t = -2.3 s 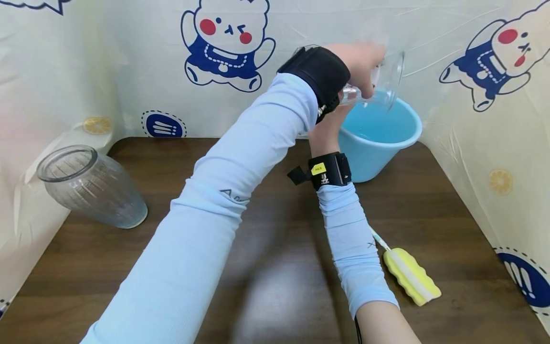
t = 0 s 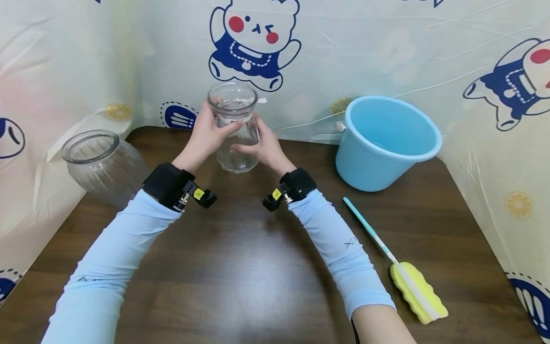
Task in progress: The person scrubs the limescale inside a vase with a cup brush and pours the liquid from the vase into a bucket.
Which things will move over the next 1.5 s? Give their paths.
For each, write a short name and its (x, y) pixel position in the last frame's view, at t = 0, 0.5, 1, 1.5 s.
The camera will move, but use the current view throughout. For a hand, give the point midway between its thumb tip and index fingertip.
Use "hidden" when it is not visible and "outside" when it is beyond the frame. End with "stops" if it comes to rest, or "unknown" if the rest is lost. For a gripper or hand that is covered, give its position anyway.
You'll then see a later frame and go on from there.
clear glass vase with flared rim: (235, 129) (207, 129) (191, 130) (180, 133)
left hand: (223, 108) (193, 112) (175, 113) (160, 114)
right hand: (232, 127) (204, 128) (190, 128) (180, 131)

